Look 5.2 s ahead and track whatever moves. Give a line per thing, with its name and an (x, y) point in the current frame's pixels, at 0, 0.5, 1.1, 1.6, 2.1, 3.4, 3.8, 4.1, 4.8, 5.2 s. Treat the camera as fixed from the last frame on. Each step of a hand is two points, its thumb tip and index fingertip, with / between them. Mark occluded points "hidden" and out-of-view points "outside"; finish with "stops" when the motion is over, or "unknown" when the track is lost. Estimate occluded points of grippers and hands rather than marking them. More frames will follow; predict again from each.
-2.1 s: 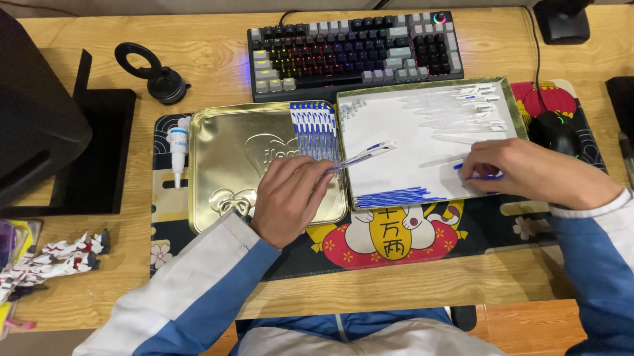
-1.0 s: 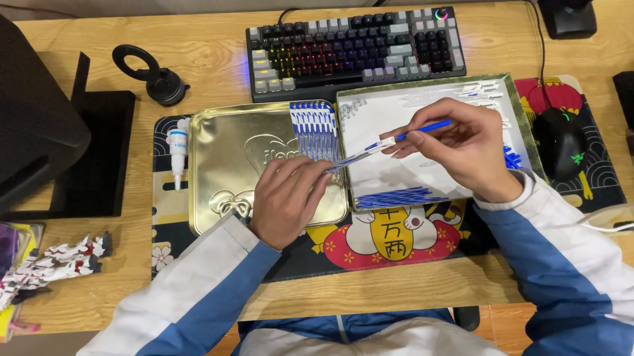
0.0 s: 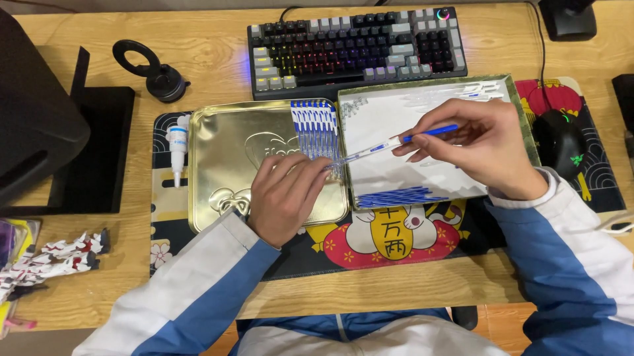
clear pen barrel with white clip: (362, 154) (363, 159) (362, 162) (365, 170) (369, 174) (289, 142) (290, 142) (292, 141) stops
blue pen plunger: (431, 133) (424, 140) (421, 142) (417, 159) hidden hidden hidden hidden hidden hidden
left hand: (328, 170)/(327, 161) (328, 173)/(327, 163) (329, 179)/(335, 168) (332, 181)/(337, 170) (335, 185)/(341, 172) (295, 158)/(283, 138) (294, 159)/(282, 137) (297, 161)/(292, 138) (300, 162)/(291, 136) (304, 160)/(292, 134)
right hand: (413, 139)/(413, 136) (405, 152)/(403, 144) (403, 154)/(398, 148) (454, 162)/(366, 166) (388, 178)/(370, 174) (407, 118)/(376, 137) (400, 128)/(380, 139) (398, 132)/(381, 139) (403, 129)/(389, 135) (404, 130)/(393, 137)

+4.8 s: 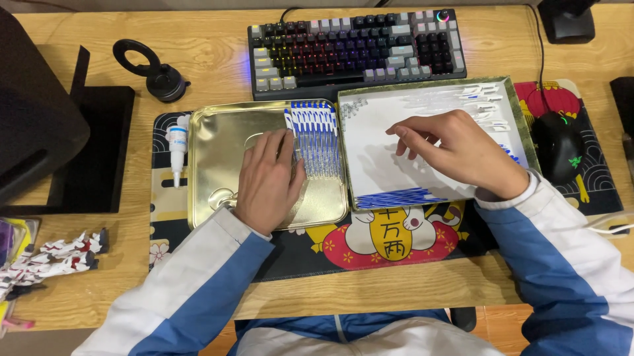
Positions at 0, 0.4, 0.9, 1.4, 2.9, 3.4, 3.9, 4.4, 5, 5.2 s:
clear pen barrel with white clip: hidden hidden hidden hidden (389, 161) (362, 172) (377, 165) (378, 166) (374, 155) (373, 155)
left hand: (300, 162)/(292, 136) (304, 160)/(293, 134) (309, 155)/(292, 129) (309, 154)/(292, 130) (322, 171)/(335, 147) (335, 181)/(346, 167) (331, 173)/(336, 165) (331, 174)/(336, 166) (325, 169)/(333, 158) (325, 170)/(332, 159)
right hand: (403, 129)/(390, 136) (405, 131)/(393, 137) (424, 137)/(421, 123) (427, 138)/(425, 130) (374, 164)/(372, 160) (349, 178)/(346, 167) (364, 137)/(353, 124) (375, 129)/(369, 124) (375, 144)/(365, 124) (363, 157)/(348, 137)

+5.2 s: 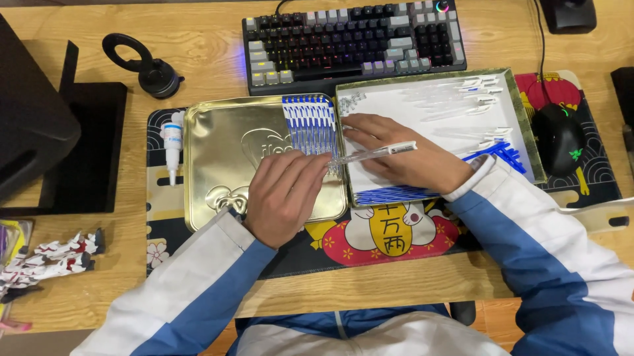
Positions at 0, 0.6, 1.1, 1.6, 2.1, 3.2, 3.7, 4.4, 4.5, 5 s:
clear pen barrel with white clip: (372, 153) (372, 152) (368, 147) (363, 138) (363, 137) (352, 144) (348, 142) (353, 145) (354, 146) (360, 151)
small metal spring: hidden hidden (369, 133) (411, 106) (407, 118) hidden hidden hidden hidden hidden
blue ink refill: hidden hidden hidden hidden hidden (391, 193) (404, 188) (477, 105) (469, 109) (347, 155)
left hand: (323, 168)/(331, 157) (323, 168)/(331, 156) (320, 165)/(328, 153) (315, 162)/(321, 147) (315, 162)/(321, 148) (320, 163)/(321, 152) (316, 162)/(319, 151) (320, 163)/(316, 153) (320, 164)/(316, 153) (325, 167)/(322, 156)
right hand: (362, 154)/(347, 134) (370, 145)/(364, 142) (373, 150)/(366, 133) (404, 112)/(395, 108) (402, 120)/(392, 117) (380, 198)/(380, 193) (386, 186)/(372, 189) (423, 123)/(410, 129) (416, 128)/(403, 134) (402, 170)/(398, 166)

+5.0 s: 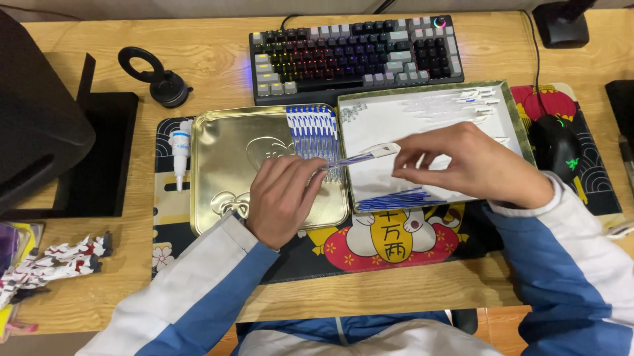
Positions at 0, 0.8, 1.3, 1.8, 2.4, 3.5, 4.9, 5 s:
blue pen plunger: hidden hidden hidden (481, 178) (478, 165) (428, 131) (416, 141) (420, 147)
left hand: (326, 174)/(323, 163) (327, 174)/(324, 161) (327, 173)/(324, 162) (327, 174)/(324, 163) (326, 173)/(325, 163) (323, 171)/(321, 161) (320, 173)/(312, 173) (323, 176)/(316, 173)
right hand: (400, 176)/(396, 172) (479, 193)/(477, 192) (464, 189)/(460, 178) (477, 191)/(464, 182) (469, 178)/(466, 172) (410, 134)/(412, 132) (401, 148)/(389, 144) (407, 157)/(392, 155)

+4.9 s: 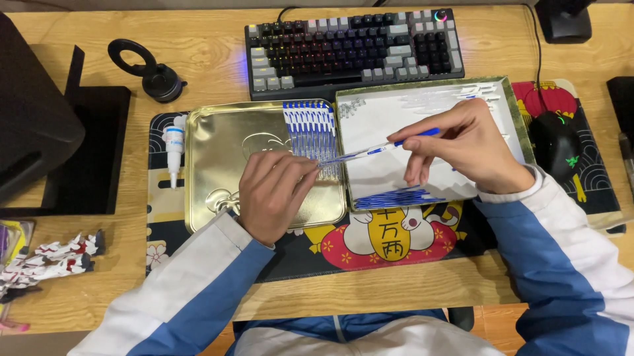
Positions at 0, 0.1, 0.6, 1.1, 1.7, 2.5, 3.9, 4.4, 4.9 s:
clear pen barrel with white clip: (359, 155) (360, 159) (361, 166) (362, 176) (365, 170) (284, 143) stops
blue pen plunger: (418, 136) (423, 143) (417, 149) (411, 175) (408, 159) hidden hidden hidden hidden
left hand: (320, 169)/(311, 169) (323, 172)/(315, 169) (326, 183)/(318, 175) (323, 181)/(321, 179) (325, 181)/(323, 180) (288, 157)/(278, 129) (297, 154)/(284, 129) (297, 151)/(283, 124) (296, 146)/(280, 112)
right hand: (402, 143)/(390, 140) (409, 152)/(393, 151) (398, 160)/(380, 155) (425, 173)/(359, 176) (369, 179)/(355, 167) (394, 124)/(376, 108) (446, 133)/(443, 122) (442, 127)/(444, 122) (441, 132)/(447, 121)

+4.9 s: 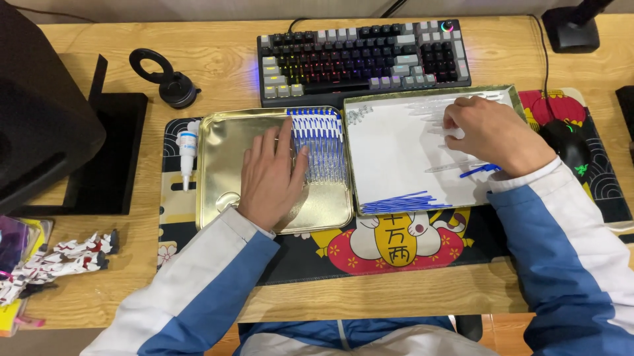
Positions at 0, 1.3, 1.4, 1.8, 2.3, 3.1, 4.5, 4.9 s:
clear pen barrel with white clip: hidden (369, 175) (365, 172) (370, 173) (370, 171) (369, 167) (355, 153) (356, 155)
left hand: (305, 150)/(290, 118) (334, 181)/(342, 168) (335, 178)/(340, 167) (338, 179)/(342, 170) (336, 180)/(341, 170) (334, 177)/(339, 167) (324, 171)/(332, 158) (328, 173)/(334, 159)
right hand: (448, 139)/(454, 128) (401, 111)/(368, 146) (392, 109)/(371, 124) (365, 149)/(353, 133) (370, 150)/(358, 141) (364, 150)/(365, 146) (388, 136)/(390, 130) (374, 178)/(361, 155)

